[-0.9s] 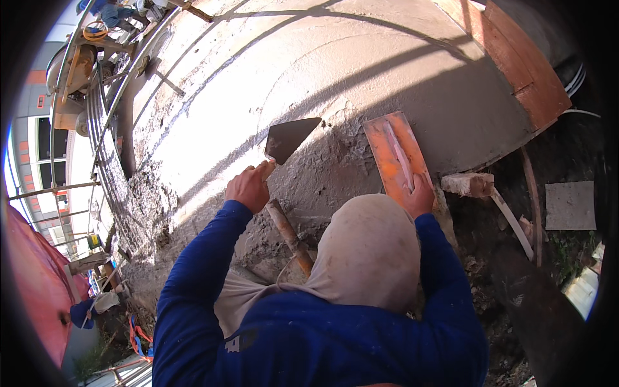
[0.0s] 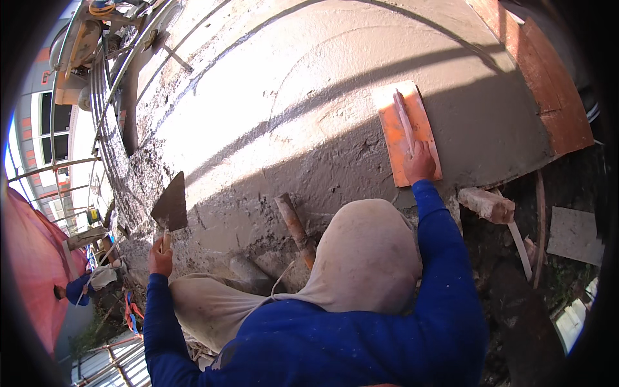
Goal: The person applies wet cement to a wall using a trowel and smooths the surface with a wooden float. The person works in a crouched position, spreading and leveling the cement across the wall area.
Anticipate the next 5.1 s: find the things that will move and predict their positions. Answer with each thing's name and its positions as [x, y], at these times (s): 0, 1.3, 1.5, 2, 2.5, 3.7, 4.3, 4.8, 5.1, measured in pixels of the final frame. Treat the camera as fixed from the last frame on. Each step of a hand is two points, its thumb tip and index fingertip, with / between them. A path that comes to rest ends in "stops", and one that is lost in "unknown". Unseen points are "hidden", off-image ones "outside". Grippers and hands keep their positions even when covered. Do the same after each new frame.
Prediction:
orange rectangular float: [407, 134] [449, 107] [438, 118] [433, 137] [432, 145] [371, 139] [457, 129] [346, 144] [350, 151]
pointed metal trowel: [170, 209] [172, 240] [193, 206] [348, 175] [343, 148] [281, 165] [232, 191] [258, 180] [263, 179]
left hand: [167, 250]/[161, 237] [165, 273]/[162, 262] [182, 250]/[179, 235] [308, 206]/[311, 194] [308, 185]/[309, 174] [255, 203]/[256, 193] [214, 228]/[213, 220] [233, 224]/[234, 213] [237, 227]/[238, 215]
right hand: [409, 154]/[414, 149] [442, 122]/[450, 121] [437, 138]/[444, 135] [433, 158]/[441, 153] [433, 166]/[440, 162] [371, 160]/[376, 153] [449, 142]/[455, 144] [350, 163]/[354, 155] [357, 167]/[356, 160]

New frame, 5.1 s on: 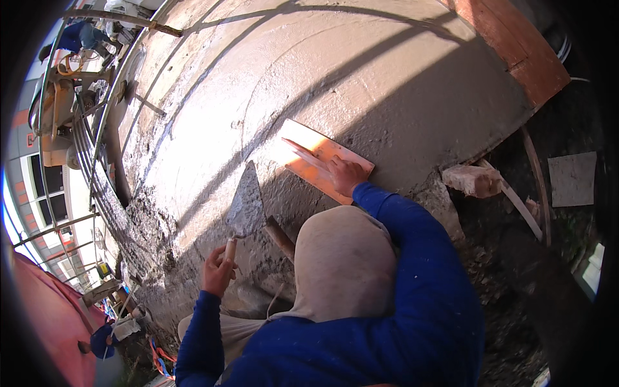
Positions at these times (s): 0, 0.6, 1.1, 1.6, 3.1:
orange rectangular float: [322, 162] [432, 105] [417, 115] [415, 116] [425, 99]
pointed metal trowel: [245, 209] [283, 198] [329, 147] [325, 143] [165, 254]
left hand: [229, 259]/[229, 247] [259, 252]/[258, 236] [305, 194]/[302, 177] [294, 190]/[296, 170] [170, 291]/[161, 283]
right hand: [333, 176]/[331, 169] [428, 119]/[435, 118] [416, 131]/[423, 129] [415, 134]/[421, 130] [425, 116]/[431, 110]

